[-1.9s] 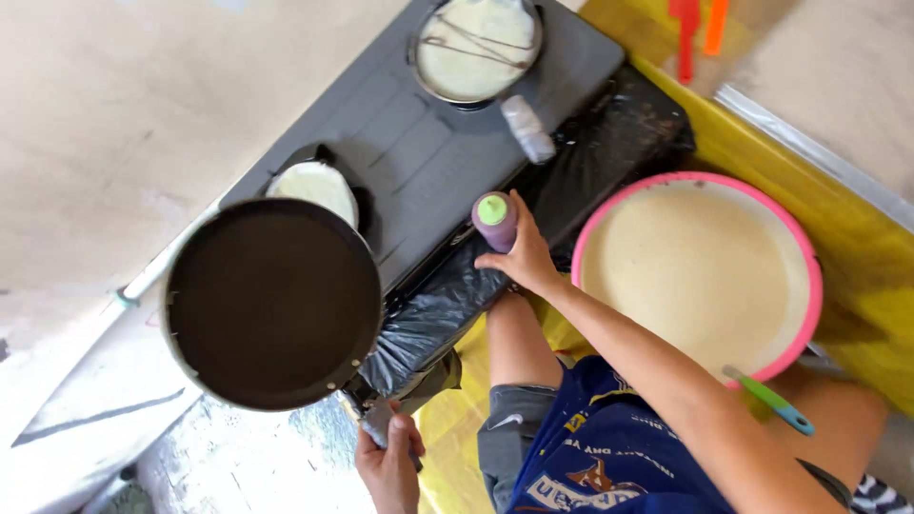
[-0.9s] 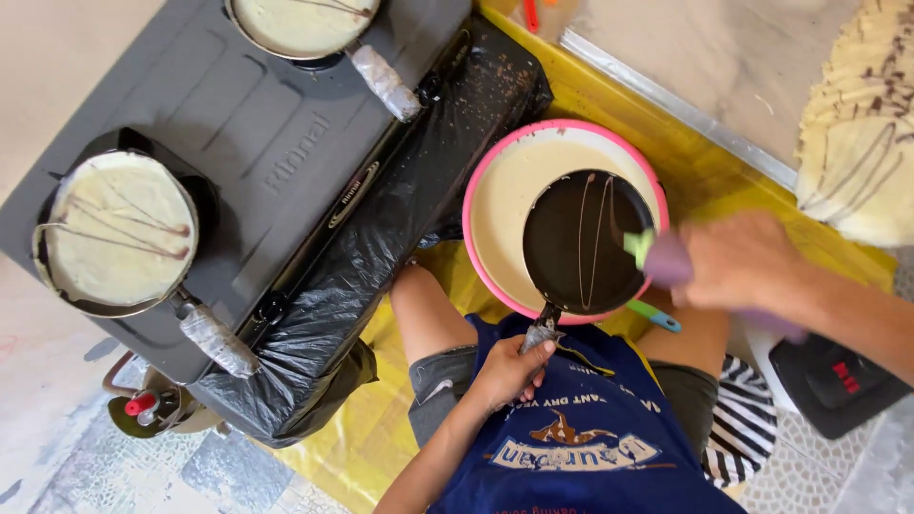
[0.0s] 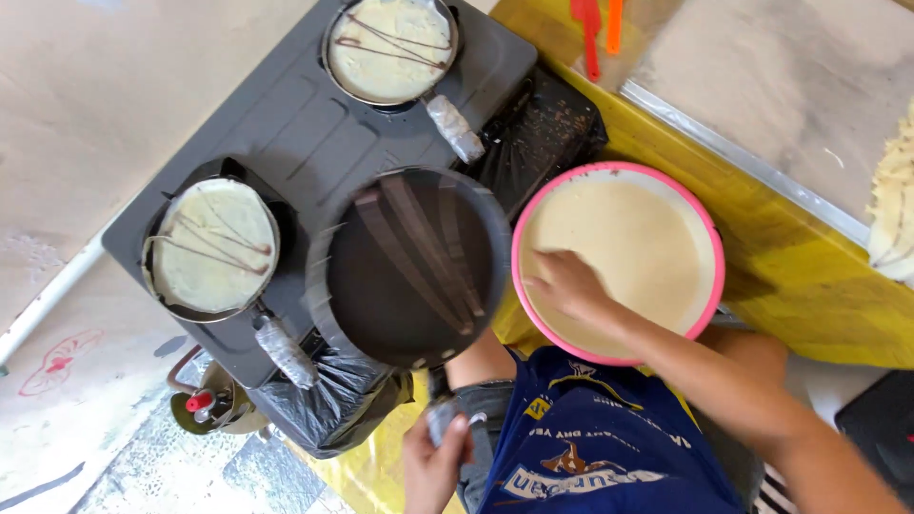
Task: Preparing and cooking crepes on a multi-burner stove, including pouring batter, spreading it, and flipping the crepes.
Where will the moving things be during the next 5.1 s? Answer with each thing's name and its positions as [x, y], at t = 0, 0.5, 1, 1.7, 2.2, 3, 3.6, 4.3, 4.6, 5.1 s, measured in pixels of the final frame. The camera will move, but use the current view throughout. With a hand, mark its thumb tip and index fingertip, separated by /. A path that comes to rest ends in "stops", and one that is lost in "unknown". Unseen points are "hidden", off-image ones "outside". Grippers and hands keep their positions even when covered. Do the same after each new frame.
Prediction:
black crepe pan with wrapped handle: [408, 268] [574, 264] [586, 242] [572, 233] [636, 208] [664, 264] [653, 271] [618, 254] [626, 255] [634, 245]
purple squeeze bottle with green cap: [456, 232] [435, 240] stops
ladle with green handle: [700, 315] [698, 296] [731, 299] [721, 238] [700, 270] [757, 269] [697, 336] [669, 348] [674, 353] [683, 364]
left hand: [462, 418]/[463, 437] [539, 353]/[519, 376] [545, 309]/[527, 345] [536, 327]/[544, 349] [600, 299]/[600, 327] [598, 349]/[588, 368] [563, 335]/[548, 344] [543, 326]/[539, 329] [560, 328]/[553, 329] [524, 322]/[529, 323]
right hand: [525, 277]/[533, 259] [726, 318]/[726, 314] [822, 346]/[795, 311] [812, 302]/[789, 266] [799, 335]/[776, 301] [815, 346]/[829, 309] [736, 372]/[737, 370] [657, 361]/[675, 361] [465, 372]/[448, 356] [273, 323]/[268, 338]

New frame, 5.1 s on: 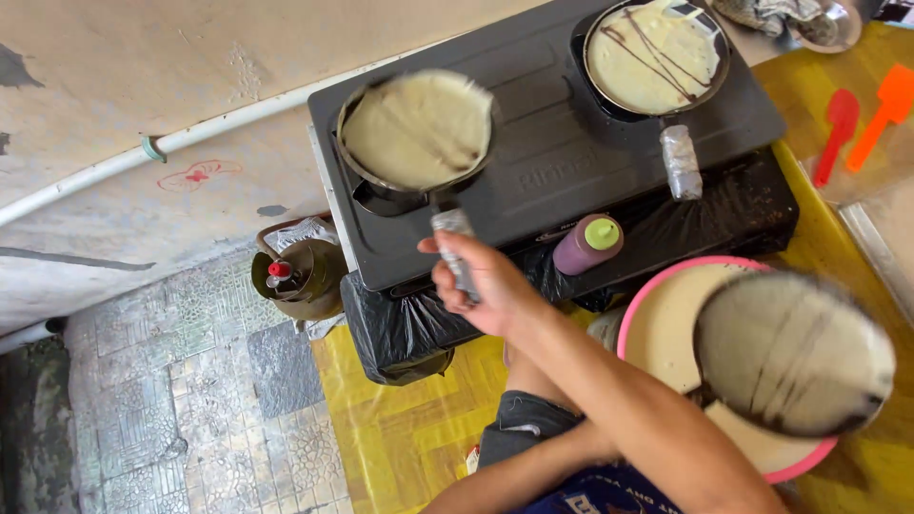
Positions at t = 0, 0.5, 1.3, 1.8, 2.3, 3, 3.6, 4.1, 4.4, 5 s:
black crepe pan with wrapped handle: [793, 354] [403, 145] hidden hidden [385, 155] stops
black crepe pan with wrapped handle: [417, 133] [844, 236] outside outside outside [470, 246] [640, 345] [748, 401] [666, 321] [519, 264]
purple squeeze bottle with green cap: [587, 246] [587, 246] [587, 246] [587, 246] [587, 246] [587, 246] [743, 437] [872, 495] [861, 410] [690, 308]
ladle with green handle: [703, 460] [703, 460] [703, 460] [703, 460] [703, 460] [703, 460] [703, 460] [703, 460] [703, 460] [752, 451]
chocolate-striped crepe: [417, 131] [836, 228] outside outside outside stops
chocolate-striped crepe: [795, 354] [405, 142] hidden hidden [388, 153] stops
left hand: [630, 363]/[632, 366] [432, 236]/[443, 251] unknown
right hand: [443, 239]/[426, 248] [882, 472]/[817, 390] outside outside outside [613, 305]/[611, 291] [700, 452]/[733, 397] [837, 487]/[876, 469] [805, 383]/[872, 364] [630, 334]/[645, 304]

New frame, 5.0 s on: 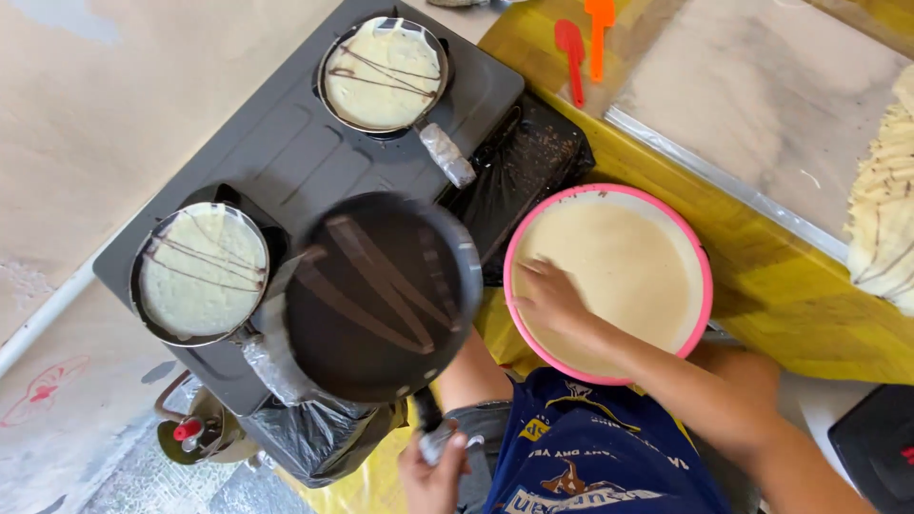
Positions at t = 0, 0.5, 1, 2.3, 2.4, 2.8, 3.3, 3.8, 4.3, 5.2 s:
black crepe pan with wrapped handle: [377, 297] [568, 278] [584, 262] [639, 254] [638, 273] [660, 276] [699, 287] [677, 268] [602, 247] [620, 276]
purple squeeze bottle with green cap: [519, 257] [428, 251] stops
ladle with green handle: [683, 336] [685, 308] [732, 316] [697, 277] [709, 277] [729, 271] [733, 275] [757, 306] [723, 316] [670, 364]
left hand: [460, 437]/[456, 428] [528, 360]/[509, 372] [538, 323]/[518, 350] [591, 315]/[592, 341] [597, 319]/[585, 344] [597, 355]/[580, 368] [612, 381]/[607, 394] [603, 369]/[598, 384] [550, 334]/[519, 342] [534, 337]/[525, 346]
right hand: [515, 297]/[514, 264] [712, 335]/[712, 332] [792, 355]/[787, 327] [745, 339]/[757, 303] [760, 338]/[764, 302] [770, 335]/[782, 305] [795, 350]/[805, 321] [824, 384]/[835, 367] [774, 371]/[778, 343] [700, 382]/[680, 359]

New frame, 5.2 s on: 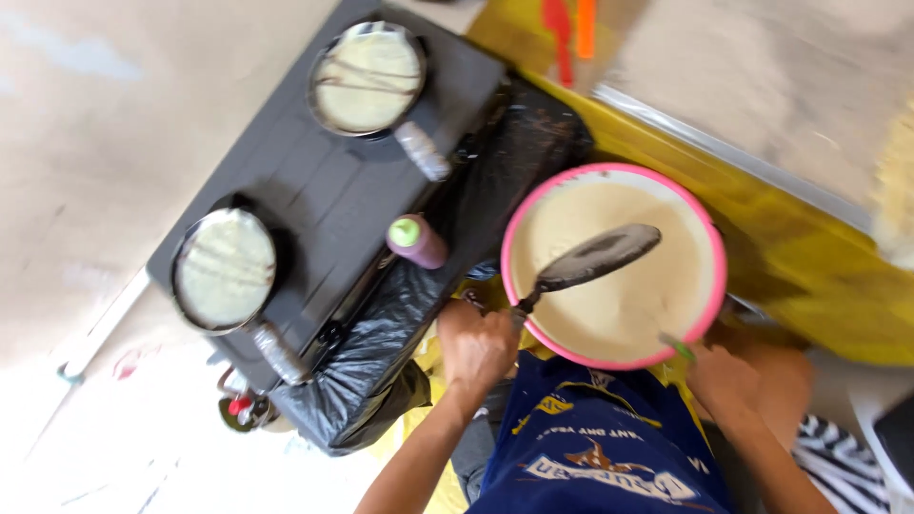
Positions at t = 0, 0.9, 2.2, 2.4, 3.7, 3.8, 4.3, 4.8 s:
black crepe pan with wrapped handle: [598, 257] [426, 83] [368, 86] stops
black crepe pan with wrapped handle: [368, 79] outside outside outside [587, 301] [607, 306] [582, 288] [278, 323]
purple squeeze bottle with green cap: [417, 241] [417, 241] [417, 241] [417, 241] [626, 296] [657, 291] [724, 307] [420, 247]
ladle with green handle: [674, 346] [693, 356] stops
chocolate-striped crepe: [368, 77] outside outside outside stops
left hand: [513, 320]/[505, 328] [447, 170]/[462, 185] [519, 313]/[543, 325] [586, 304]/[601, 312] [562, 390]/[550, 403] [577, 391]/[562, 407] [552, 380]/[541, 398] [396, 430]/[394, 435]
right hand: [704, 364]/[686, 340] [524, 77]/[496, 94] outside outside [642, 324]/[648, 297] [663, 327]/[672, 280] [664, 300]/[713, 277] [409, 275]/[423, 225]

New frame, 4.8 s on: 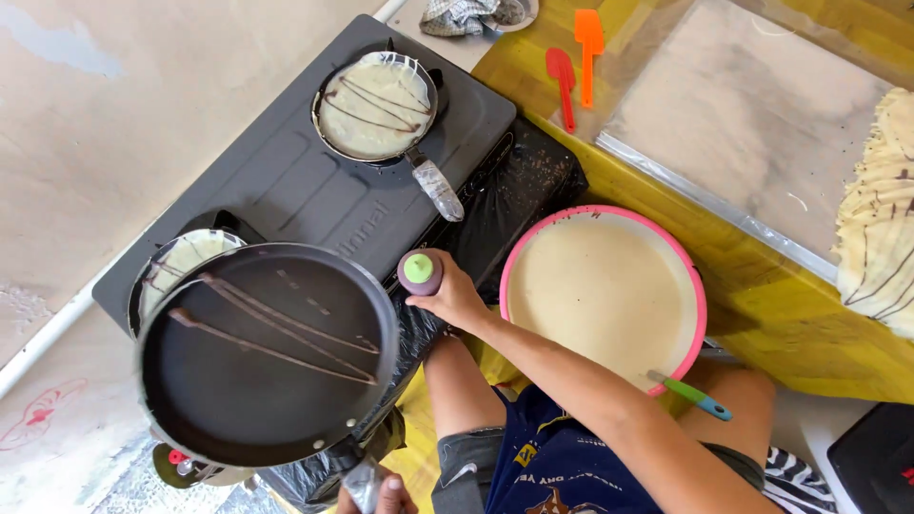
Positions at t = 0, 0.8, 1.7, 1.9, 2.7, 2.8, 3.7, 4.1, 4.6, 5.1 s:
black crepe pan with wrapped handle: [267, 354] [557, 285] [570, 271] [576, 272] [651, 309] [658, 309] [610, 284] [614, 302] [604, 295] [595, 321]
ladle with green handle: [683, 390] [714, 320] [698, 287] [700, 280] [691, 316] [701, 310] [718, 346] [683, 376] [673, 386] [694, 407]
left hand: [394, 475]/[389, 481] [521, 375]/[492, 381] [540, 343]/[532, 372] [544, 365]/[547, 380] [602, 368]/[584, 384] [605, 380]/[588, 394] [549, 360]/[516, 367] [536, 362]/[524, 371] [525, 358]/[518, 367] [492, 354]/[486, 364]
right hand: [409, 304]/[424, 251] [752, 352]/[751, 349] [757, 347]/[768, 317] [767, 346]/[776, 316] [739, 375]/[745, 348] [745, 371]/[753, 344] [769, 395]/[761, 377] [713, 408]/[718, 401] [678, 399]/[684, 391] [283, 386]/[298, 375]

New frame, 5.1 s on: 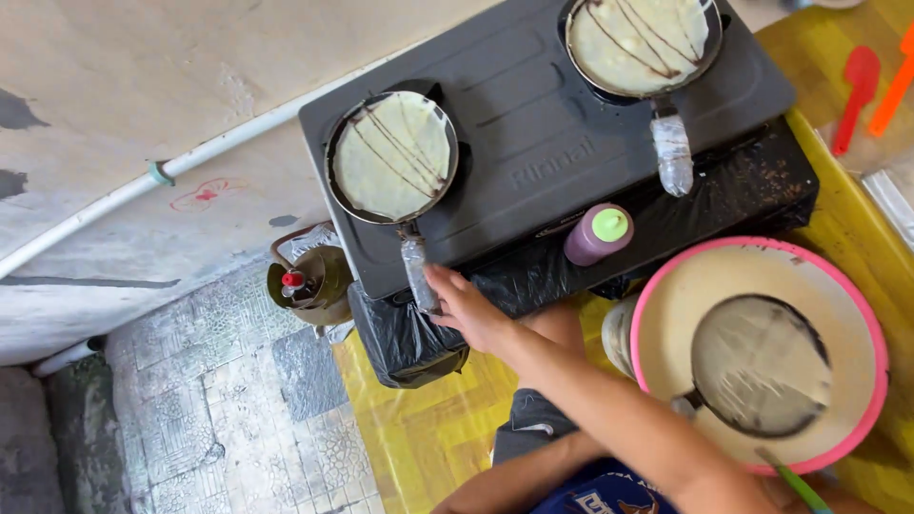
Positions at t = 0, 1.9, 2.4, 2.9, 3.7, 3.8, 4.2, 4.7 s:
black crepe pan with wrapped handle: [393, 157] outside outside [472, 253] [777, 409] [789, 409] [729, 336] [409, 244]
black crepe pan with wrapped handle: [760, 366] hidden [385, 169] stops
purple squeeze bottle with green cap: [598, 234] [598, 234] [598, 234] [598, 234] [843, 474] outside outside [582, 247]
chocolate-striped crepe: [393, 154] outside outside outside outside outside hidden hidden
right hand: [425, 268]/[429, 265] outside outside [576, 283]/[632, 238] [813, 495]/[850, 443] outside/[847, 479] [872, 389]/outside [556, 282]/[617, 220]

